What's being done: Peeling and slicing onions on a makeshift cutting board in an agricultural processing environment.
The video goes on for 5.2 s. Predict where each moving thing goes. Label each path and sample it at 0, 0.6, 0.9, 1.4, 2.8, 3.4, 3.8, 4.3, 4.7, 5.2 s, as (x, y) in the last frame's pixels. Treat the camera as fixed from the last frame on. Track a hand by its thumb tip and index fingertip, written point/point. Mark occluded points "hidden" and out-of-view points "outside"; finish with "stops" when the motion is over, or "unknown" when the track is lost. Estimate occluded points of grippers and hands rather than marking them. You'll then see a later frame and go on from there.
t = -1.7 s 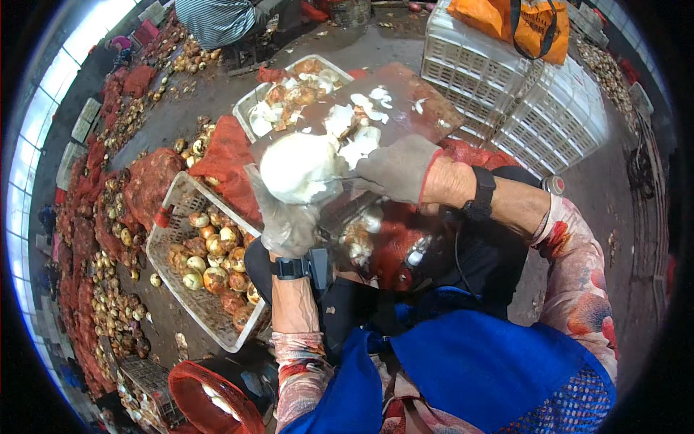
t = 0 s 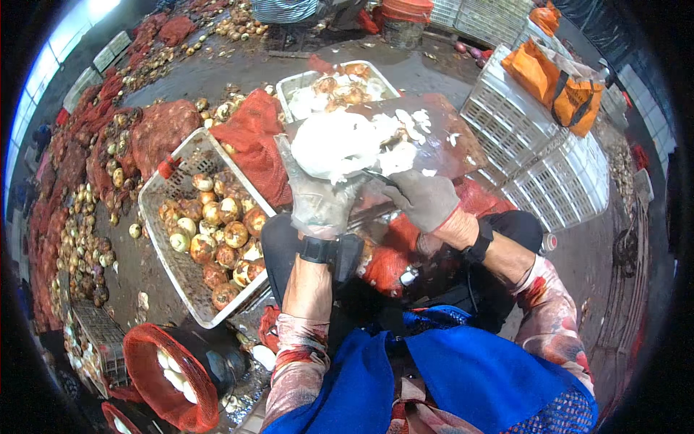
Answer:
large peeled white onion: (334, 145) (342, 145) (338, 151) (370, 170) (383, 182) (365, 168) (374, 168) (340, 165) (343, 169) (363, 177)
curved knife: (380, 178) (378, 198) (406, 151) (401, 136) (398, 133) (407, 129) (399, 136) (414, 141) (358, 180) (387, 167)
left hand: (367, 176)/(299, 140) (347, 148)/(333, 131) (292, 151)/(331, 133) (314, 149)/(372, 134) (346, 161)/(377, 161) (331, 154)/(360, 152) (338, 167)/(361, 149) (292, 166)/(331, 146) (355, 189)/(331, 153) (395, 193)/(353, 155)
right hand: (386, 193)/(387, 179) (399, 204)/(397, 193) (415, 170)/(414, 170) (383, 142)/(392, 132) (393, 151)/(400, 141) (405, 143)/(405, 151) (391, 154)/(391, 163) (404, 173)/(412, 156) (392, 199)/(394, 185) (411, 176)/(416, 168)

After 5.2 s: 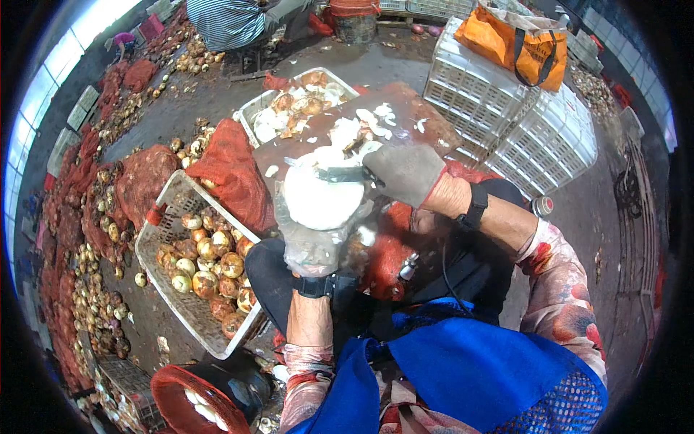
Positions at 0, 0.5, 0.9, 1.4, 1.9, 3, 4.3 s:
large peeled white onion: (323, 191) (314, 188) (332, 205) (333, 191) (337, 183) (128, 340) hidden
curved knife: (349, 174) (371, 148) (363, 186) (385, 140) (351, 137) (362, 107) (396, 90)
reddish-brown cutting board: (358, 146) (358, 146) (358, 146) (358, 146) (358, 146) (358, 146) (338, 158)
left hand: (355, 201)/(311, 170) (279, 208)/(293, 175) (290, 214)/(321, 177) (299, 204)/(322, 174) (312, 180)/(325, 163) (121, 338)/(109, 323) (257, 175)/(250, 172)
right hand: (375, 177)/(379, 167) (386, 172)/(388, 155) (390, 190)/(391, 174) (393, 178)/(395, 160) (355, 163)/(350, 163) (365, 133)/(361, 138) (401, 105)/(408, 98)

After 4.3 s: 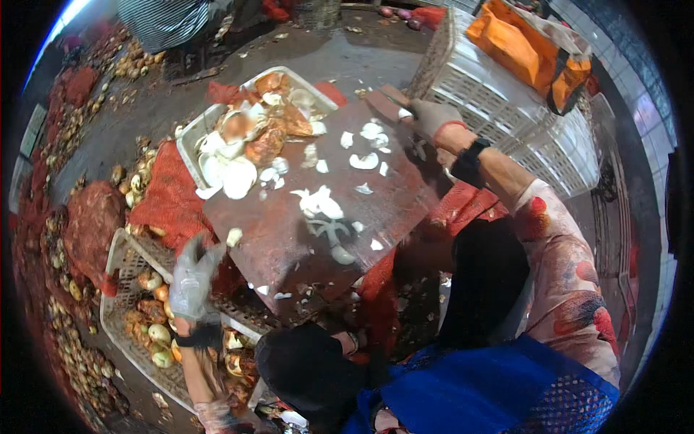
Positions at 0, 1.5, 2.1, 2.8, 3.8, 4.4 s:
curved knife: (397, 103) hidden hidden (256, 122) (217, 361) (153, 324)
reddish-brown cutting board: (325, 201) (152, 273) (188, 278) (222, 266) (188, 311) (183, 305)
right hand: (403, 124)/(410, 112) (332, 159)/(338, 156) (299, 147)/(293, 143) (266, 133)/(275, 145) (247, 355)/(235, 335) (186, 328)/(177, 305)

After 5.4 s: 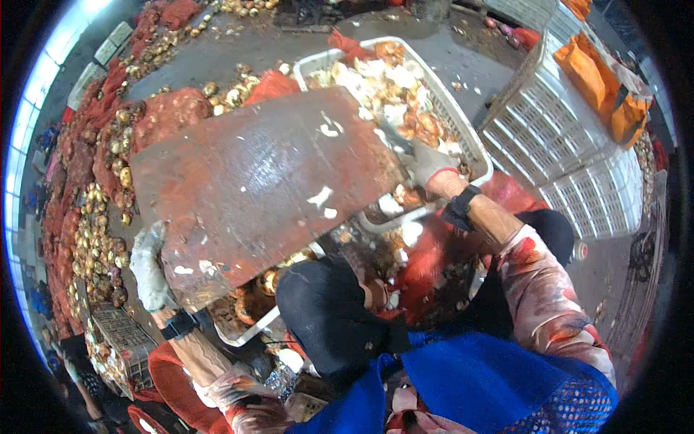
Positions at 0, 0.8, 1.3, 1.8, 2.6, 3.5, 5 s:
curved knife: (397, 139) (361, 129) (369, 129) (497, 102) (384, 140) (395, 114) (393, 121)
reddish-brown cutting board: (266, 184) (258, 199) (253, 200) (386, 143) (398, 150) stops
left hand: (155, 232)/(160, 224) (153, 250)/(160, 242) (145, 249)/(154, 243) (284, 176)/(287, 163) (276, 235)/(271, 224) (213, 252)/(209, 247) (219, 262)/(218, 261)
right hand: (394, 164)/(405, 156) (370, 150)/(378, 150) (369, 139)/(373, 148) (497, 117)/(498, 120) (379, 147)/(384, 143) (407, 134)/(403, 138) (397, 139)/(395, 144)

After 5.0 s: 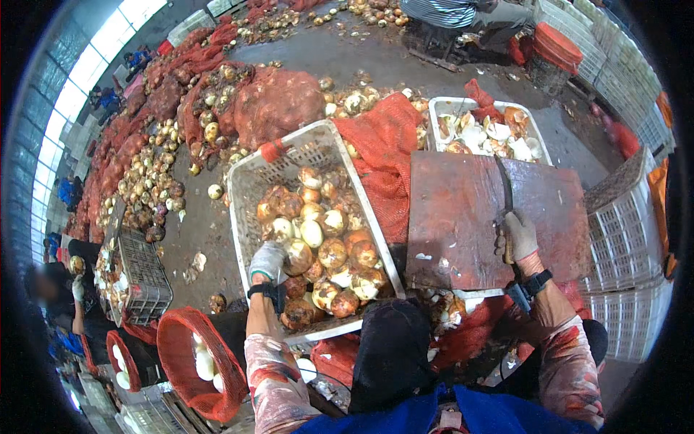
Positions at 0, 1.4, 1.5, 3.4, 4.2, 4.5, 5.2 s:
curved knife: (507, 195) (505, 192) (505, 189) (492, 234) (484, 245) (496, 246) (487, 228)
brown-skinned onion: (295, 257) (327, 273) (326, 267) (494, 218) (477, 220) (481, 221) (489, 216)
left hand: (280, 254)/(279, 253) (310, 247)/(322, 247) (303, 243)/(319, 241) (468, 197)/(489, 173) (454, 202)/(474, 171) (453, 219)/(475, 179) (492, 179)/(481, 181)
right hand: (505, 214)/(500, 217) (504, 209)/(501, 212) (503, 209)/(499, 211) (491, 266)/(493, 253) (482, 256)/(478, 251) (487, 272)/(490, 256) (485, 245)/(480, 246)

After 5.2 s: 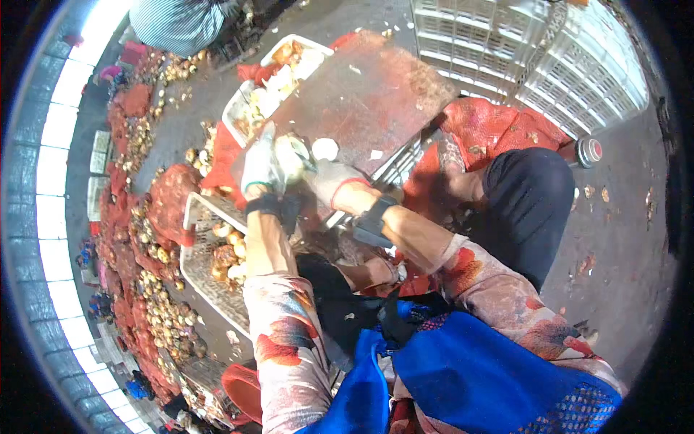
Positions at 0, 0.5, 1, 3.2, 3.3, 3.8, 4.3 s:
curved knife: (306, 163) (338, 165) (330, 170) (326, 161) (321, 165) (319, 170) (304, 165)
brown-skinned onion: (291, 157) (308, 162) (295, 178) (299, 158) (294, 159) (297, 167) (291, 163)
left hand: (274, 131)/(279, 134) (298, 163)/(286, 138) (277, 167)/(282, 153) (276, 142)/(280, 133) (274, 142)/(279, 132) (277, 148)/(277, 135) (281, 139)/(278, 123)
right hand: (309, 179)/(323, 175) (339, 182)/(342, 181) (340, 199)/(347, 200) (338, 174)/(348, 169) (334, 176)/(343, 175) (335, 174)/(341, 168) (325, 158)/(334, 149)

